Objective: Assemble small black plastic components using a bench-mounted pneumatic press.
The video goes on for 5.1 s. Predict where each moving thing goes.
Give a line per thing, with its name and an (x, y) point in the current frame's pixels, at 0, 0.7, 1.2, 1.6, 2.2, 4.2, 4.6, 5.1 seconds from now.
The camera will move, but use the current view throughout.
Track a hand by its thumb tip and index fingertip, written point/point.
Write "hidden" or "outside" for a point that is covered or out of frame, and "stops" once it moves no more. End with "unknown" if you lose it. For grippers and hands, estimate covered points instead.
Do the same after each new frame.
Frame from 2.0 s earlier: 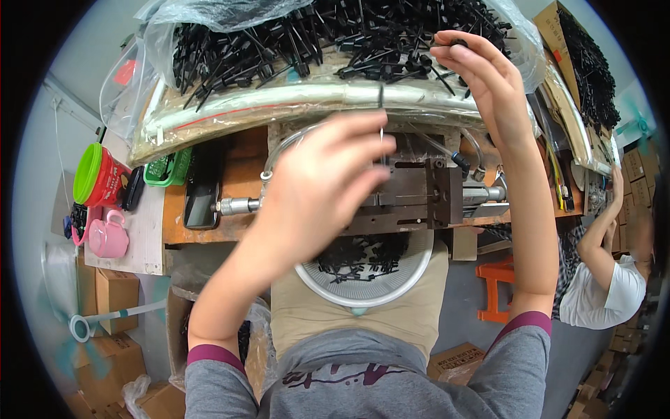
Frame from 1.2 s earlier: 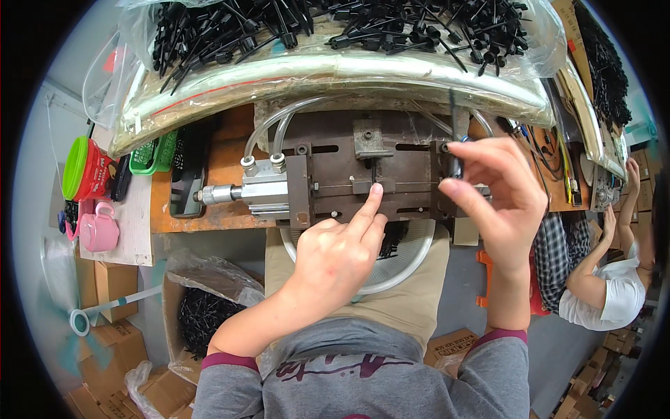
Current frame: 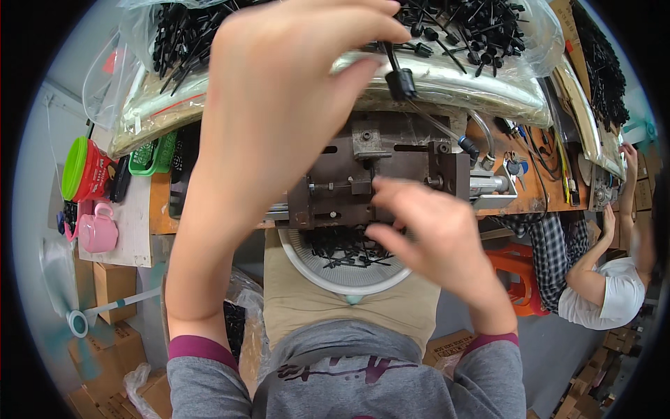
black plastic stem with cap: (396, 69) (373, 177) hidden hidden hidden hidden hidden hidden
black plastic stem with cap: hidden (427, 63) (410, 171) (372, 173) hidden hidden hidden hidden
black plastic stem with cap: hidden hidden hidden hidden (369, 175) (383, 239) (395, 279) (394, 265)
left hand: (376, 66)/(387, 28) (370, 242)/(374, 222) (372, 188)/(375, 161) (342, 43)/(333, 28) (365, 249)/(372, 224) (360, 296)/(371, 273) (368, 323)/(371, 307) (367, 316)/(371, 301)
right hand: (382, 226)/(387, 205) (414, 67)/(407, 50) (415, 220)/(418, 200) (385, 237)/(379, 226) (398, 66)/(405, 42) (398, 205)/(381, 211) (441, 192)/(417, 200) (416, 227)/(391, 237)

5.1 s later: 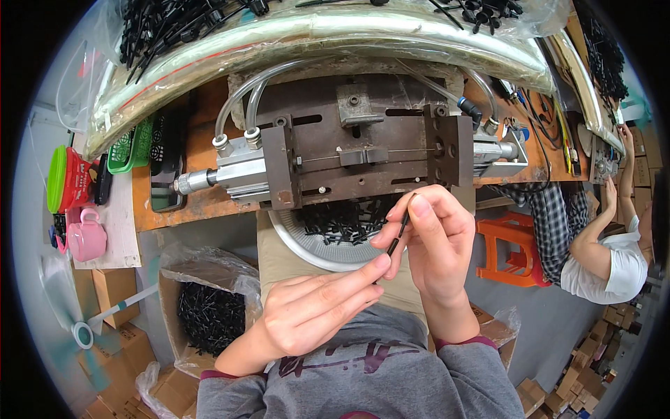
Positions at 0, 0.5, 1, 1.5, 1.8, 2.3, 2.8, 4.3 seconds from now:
black plastic stem with cap: (395, 243) (391, 242) (383, 244) (396, 232) (383, 194) (365, 146) (362, 154) hidden
black plastic stem with cap: hidden hidden hidden hidden hidden (351, 6) (427, 110) hidden
left hand: (367, 299)/(371, 283) (367, 299)/(371, 283) (359, 297)/(363, 279) (366, 288)/(373, 270) (362, 261)/(364, 235) (371, 213)/(370, 194) (376, 220)/(373, 193) (363, 242)/(370, 215)
right hand: (417, 199)/(390, 211) (412, 210)/(386, 216) (399, 219)/(377, 220) (394, 223)/(391, 211) (371, 168)/(371, 108) (376, 13)/outside (424, 169)/(429, 130) outside

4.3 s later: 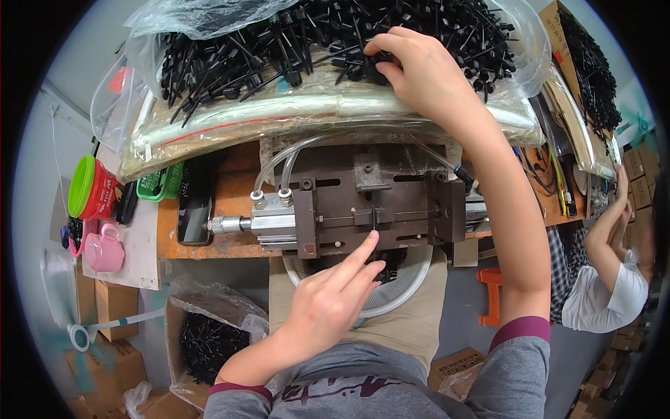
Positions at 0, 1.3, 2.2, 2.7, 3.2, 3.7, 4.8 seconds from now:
black plastic stem with cap: (381, 63) (372, 205) hidden hidden hidden hidden hidden
black plastic stem with cap: hidden (358, 63) (371, 210) (373, 204) hidden hidden hidden
small bunch of black plastic stems: hidden hidden (420, 69) (481, 18) (407, 239) (465, 233) (476, 220)
black plastic stem with cap: hidden hidden hidden hidden (400, 273) (374, 215) hidden
left hand: (370, 288)/(376, 266) (362, 75)/(366, 48) (369, 274)/(372, 258) (373, 267)/(375, 250) (392, 286)/(394, 259) (370, 271)/(377, 252) (373, 267)/(375, 252)
right hand: (381, 62)/(370, 49) (385, 265)/(383, 258) (440, 69)/(410, 37) (461, 22)/(454, 27) (401, 263)/(392, 230) (462, 239)/(460, 228) (513, 243)/(469, 191)

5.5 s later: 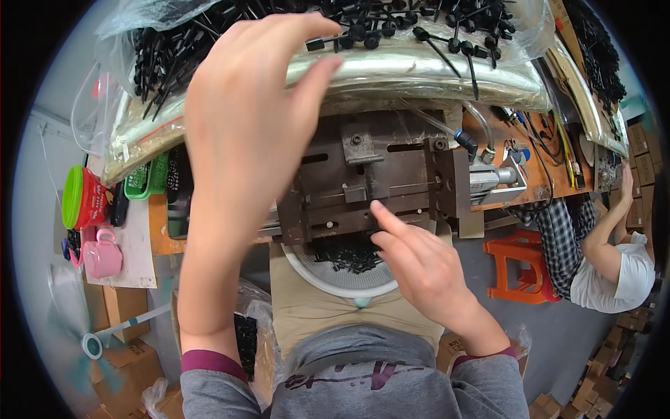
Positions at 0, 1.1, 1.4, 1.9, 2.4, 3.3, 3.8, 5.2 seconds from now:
black plastic stem with cap: hidden (372, 198) (366, 194) (365, 180) (365, 197) hidden hidden hidden
small bunch of black plastic stems: hidden (434, 33) (442, 12) outside (420, 261) (416, 280) (496, 248) (445, 237)
black plastic stem with cap: hidden hidden hidden hidden hidden (405, 253) (355, 198) (369, 221)
black plastic stem with cap: hidden hidden hidden hidden hidden hidden (485, 185) (382, 223)
left hand: (325, 58)/(328, 25) (372, 264)/(374, 246) (370, 258)/(368, 240) (375, 245)/(371, 230) (366, 273)/(333, 230) (372, 295)/(385, 272) (372, 263)/(371, 242) (391, 282)/(400, 255)
right hand: (388, 253)/(385, 240) (434, 40)/(446, 33) (448, 22)/(456, 14) (442, 11)/(435, 13) (415, 227)/(402, 197) (428, 230)/(405, 184) (476, 210)/(460, 216) (412, 222)/(397, 231)

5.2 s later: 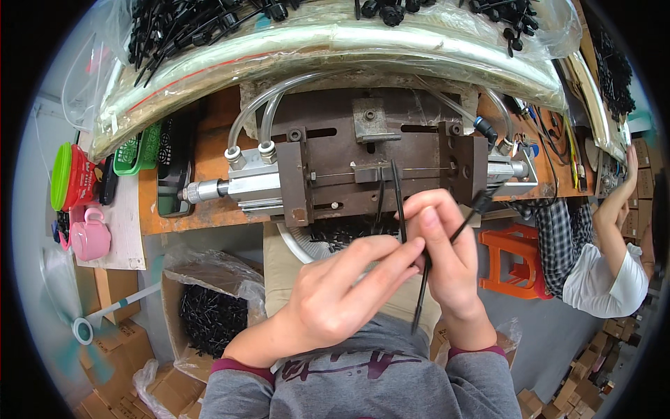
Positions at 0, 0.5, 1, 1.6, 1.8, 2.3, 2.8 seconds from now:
small bunch of black plastic stems: (461, 227) (500, 252) (477, 284) (491, 298) (495, 296) (449, 252) (380, 171)
black plastic stem with cap: (400, 207) (378, 168) (377, 179) hidden hidden hidden hidden
black plastic stem with cap: hidden (449, 206) (435, 238) (378, 173) (378, 164) (378, 184) hidden
left hand: (400, 271)/(414, 243) (374, 233)/(381, 212) (418, 272)/(429, 244) (375, 241)/(371, 229) (376, 235)/(368, 229) (422, 299)/(435, 258) (380, 244)/(379, 227)
right hand: (427, 209)/(409, 217) (480, 217)/(454, 195) (454, 234)/(411, 189) (481, 239)/(443, 206) (484, 237)/(447, 206) (442, 182)/(436, 132) (427, 8)/outside

